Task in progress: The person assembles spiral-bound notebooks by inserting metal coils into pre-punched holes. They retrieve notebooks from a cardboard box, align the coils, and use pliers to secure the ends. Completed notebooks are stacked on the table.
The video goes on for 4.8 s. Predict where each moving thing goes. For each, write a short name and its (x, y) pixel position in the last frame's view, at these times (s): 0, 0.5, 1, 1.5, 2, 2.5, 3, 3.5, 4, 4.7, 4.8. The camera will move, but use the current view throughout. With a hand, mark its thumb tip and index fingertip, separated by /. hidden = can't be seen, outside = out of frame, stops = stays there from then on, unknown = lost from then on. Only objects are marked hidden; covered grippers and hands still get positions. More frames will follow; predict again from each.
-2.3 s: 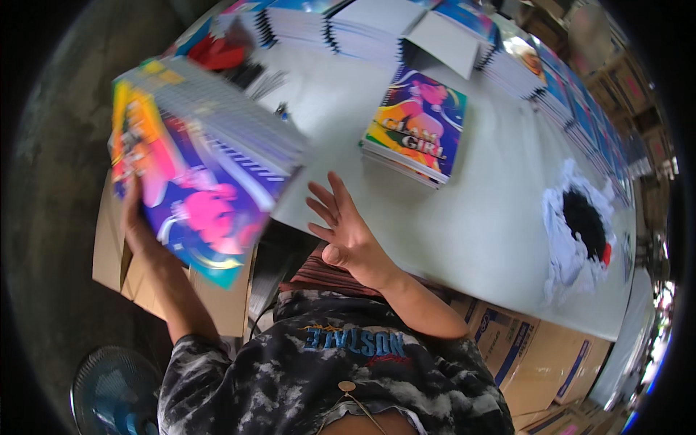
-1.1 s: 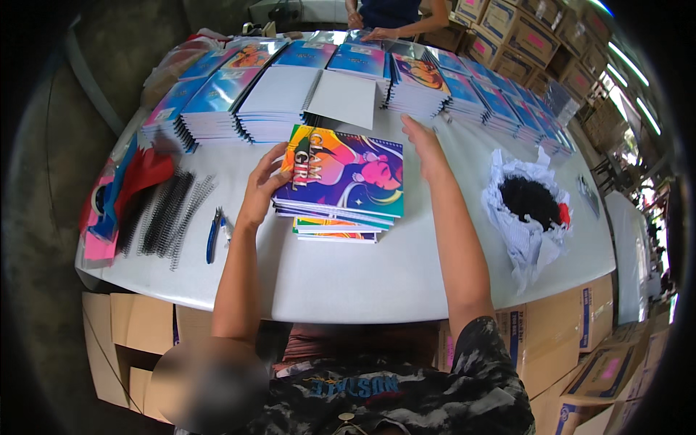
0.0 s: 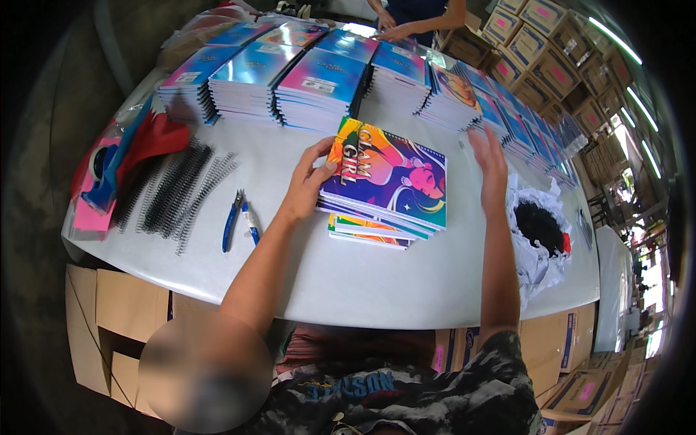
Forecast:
Glam Girl notebook: hidden hidden (385, 165) (405, 260) (398, 272) (399, 265) (397, 263) (403, 262) stops
black spiral coil: hidden hidden hidden hidden hidden hidden hidden (235, 163) (275, 181) (283, 203) (287, 209)
bunch of black spiral coils: (177, 187) (177, 187) (177, 187) (177, 187) (177, 187) (177, 187) (177, 196) (247, 211) (269, 238) stops
blue-handled pliers: (239, 217) (239, 217) (239, 217) (239, 217) (239, 217) (239, 217) (239, 217) (280, 229) (317, 250) stops
left hand: (333, 165)/(334, 140) (306, 155)/(291, 121) (374, 189)/(387, 166) (357, 291)/(367, 262) (344, 269)/(344, 238) (349, 269)/(351, 244) (202, 181)/(177, 166) (225, 184)/(214, 189) (263, 190)/(259, 183) (286, 209)/(284, 199) (291, 213)/(286, 207)
right hand: (484, 147)/(483, 129) (376, 236)/(387, 213) (379, 223)/(417, 179) (488, 289)/(471, 244) (435, 285)/(437, 267) (435, 279)/(435, 262) (433, 273)/(433, 259) (436, 277)/(436, 261) (436, 276)/(436, 257) stops

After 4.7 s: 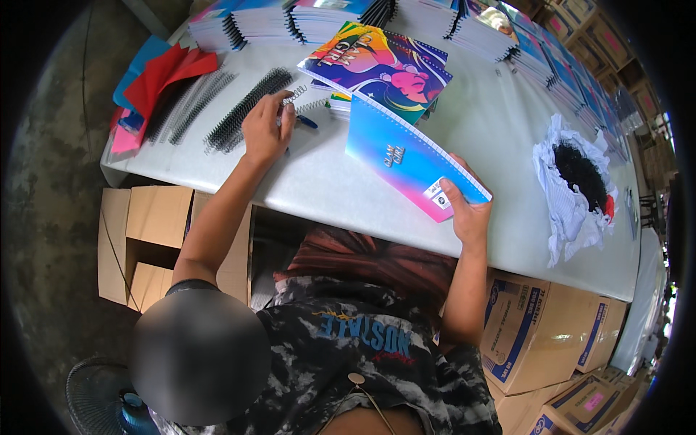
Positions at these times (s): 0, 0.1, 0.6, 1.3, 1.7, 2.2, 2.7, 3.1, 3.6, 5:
Glam Girl notebook: (411, 157) (411, 158) (404, 160) (405, 182) (405, 183) (397, 191) (368, 208) (375, 201) (384, 191) (385, 189)
black spiral coil: (289, 98) (290, 101) (286, 122) (285, 121) (309, 121) (302, 128) (296, 134) (286, 136) hidden (250, 86)
left hand: (291, 104)/(290, 94) (292, 104)/(290, 100) (327, 104)/(328, 127) (328, 125)/(322, 134) (332, 131)/(344, 113) (330, 145)/(344, 118) (339, 198)/(307, 119) (342, 238)/(327, 174) (355, 146)/(331, 133) (358, 153)/(367, 139)
right hand: (442, 179)/(447, 156) (442, 182)/(447, 158) (439, 186)/(441, 167) (443, 208)/(444, 188) (439, 211)/(439, 189) (429, 216)/(428, 197) (388, 228)/(390, 208) (392, 222)/(396, 199) (399, 200)/(396, 178) (410, 196)/(409, 177)

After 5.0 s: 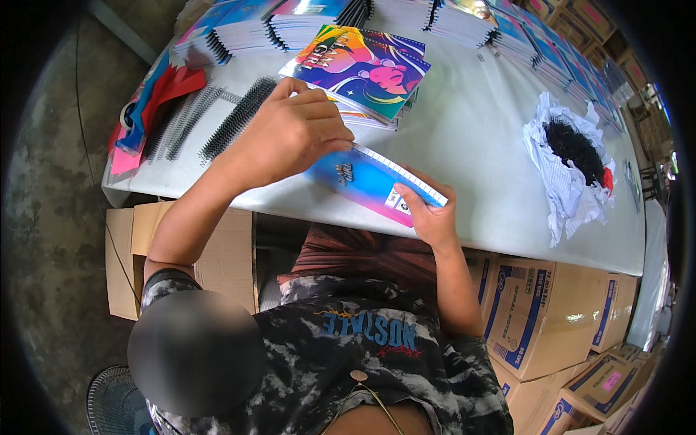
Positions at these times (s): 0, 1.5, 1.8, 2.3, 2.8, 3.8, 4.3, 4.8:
Glam Girl notebook: (372, 182) (367, 181) (362, 187) (356, 194) (344, 170) (399, 154) (417, 189) (417, 194)
black spiral coil: (231, 98) (316, 139) (316, 147) (304, 153) (309, 135) (391, 121) (430, 176) (430, 187)
left hand: (340, 149)/(346, 135) (350, 167)/(326, 97) (339, 167)/(293, 110) (351, 235)/(326, 146) (369, 256)/(374, 186) (420, 263)/(403, 164) (425, 173)/(421, 154) (413, 236)/(408, 191)
right hand: (397, 186)/(395, 167) (390, 189)/(386, 168) (381, 201)/(370, 176) (374, 200)/(362, 174) (374, 197)/(370, 166) (383, 231)/(413, 167) (448, 154)/(444, 133) (452, 166)/(463, 165)

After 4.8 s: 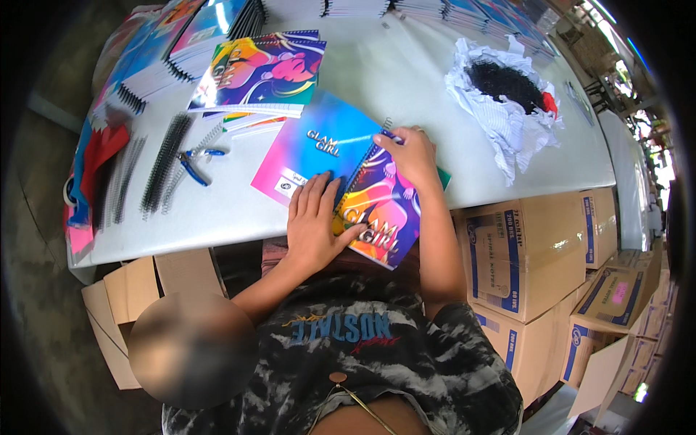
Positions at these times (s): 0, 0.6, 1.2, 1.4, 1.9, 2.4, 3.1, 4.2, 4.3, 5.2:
Glam Girl notebook: (350, 179) (398, 186) (383, 182) (390, 173) (386, 118) stops
Glam Girl notebook: hidden hidden hidden hidden (264, 78) (232, 14) (290, 105) (315, 151) (316, 149) (301, 165)
black spiral coil: (361, 169) (424, 150) (420, 152) (418, 133) (399, 90) stops
left hand: (358, 222)/(337, 181) (362, 140)/(376, 138) (348, 139)/(351, 132) (345, 120)/(339, 116) (253, 114)/(259, 85) (214, 49)/(206, 22) (232, 180)/(223, 147) (210, 145)/(220, 155) (217, 143)/(224, 157) (210, 140)/(213, 119)
right hand: (378, 140)/(390, 136) (390, 146)/(394, 133) (379, 150)/(381, 137) (370, 131)/(370, 119) (356, 154)/(383, 117) (330, 164)/(338, 132) (400, 144)/(384, 117) (356, 162)/(353, 140) (356, 160)/(354, 139) (340, 172)/(335, 158)

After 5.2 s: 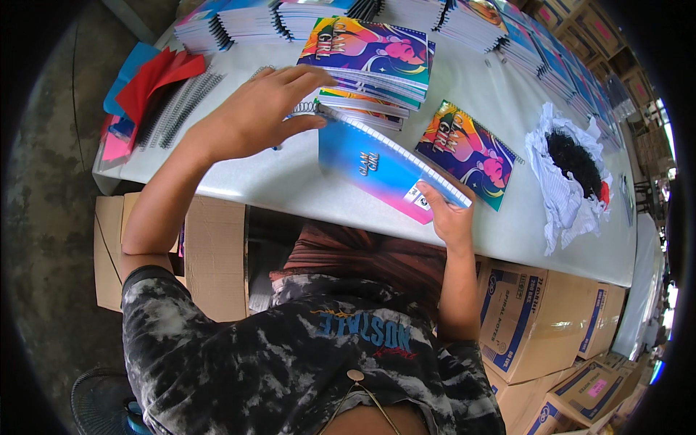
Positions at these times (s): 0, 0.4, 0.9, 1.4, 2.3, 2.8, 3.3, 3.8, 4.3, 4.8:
Glam Girl notebook: (386, 165) (387, 163) (380, 173) (367, 207) (373, 200) (355, 183) (382, 158) (432, 225) (437, 209) (473, 156)
black spiral coil: (291, 109) (268, 107) (295, 101) (289, 138) (342, 171) (337, 160) (362, 142) (473, 203) (482, 203) (454, 181)
left hand: (314, 105)/(325, 87) (312, 103)/(321, 97) (335, 199)/(332, 139) (334, 240)/(324, 162) (368, 230)/(366, 171) (340, 227)/(300, 112) (378, 275)/(396, 212) (425, 166)/(432, 158) (433, 163)/(432, 129) (435, 163)/(423, 120)
right hand: (420, 187)/(420, 172) (420, 187)/(421, 174) (409, 204)/(407, 182) (382, 222)/(384, 197) (376, 213)/(381, 184) (367, 211)/(366, 181) (388, 198)/(401, 161) (445, 174)/(445, 170) (462, 178)/(469, 170) (483, 202)/(513, 198)

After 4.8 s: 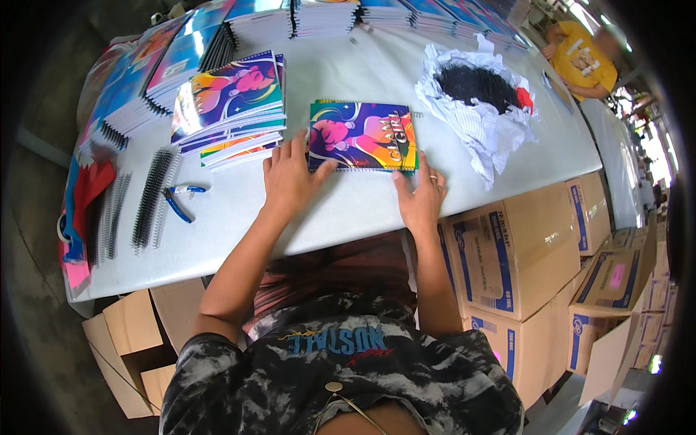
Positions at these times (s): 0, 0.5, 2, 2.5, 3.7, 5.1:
Glam Girl notebook: hidden hidden (285, 184) (283, 182) (261, 221) (274, 217)
black spiral coil: (357, 170) (359, 165) hidden (334, 174) stops
black spiral coil: hidden hidden (165, 213) (178, 214) (175, 199) (164, 173)
left hand: (329, 164)/(300, 131) (328, 166)/(321, 143) (173, 170)/(186, 161) (191, 158)/(198, 190) (171, 191)/(124, 174) (222, 230)/(169, 188)
right hand: (396, 173)/(425, 154) (397, 182)/(419, 164) (325, 184)/(319, 164) (324, 185)/(314, 167) (301, 227)/(284, 210) (310, 221)/(296, 203)

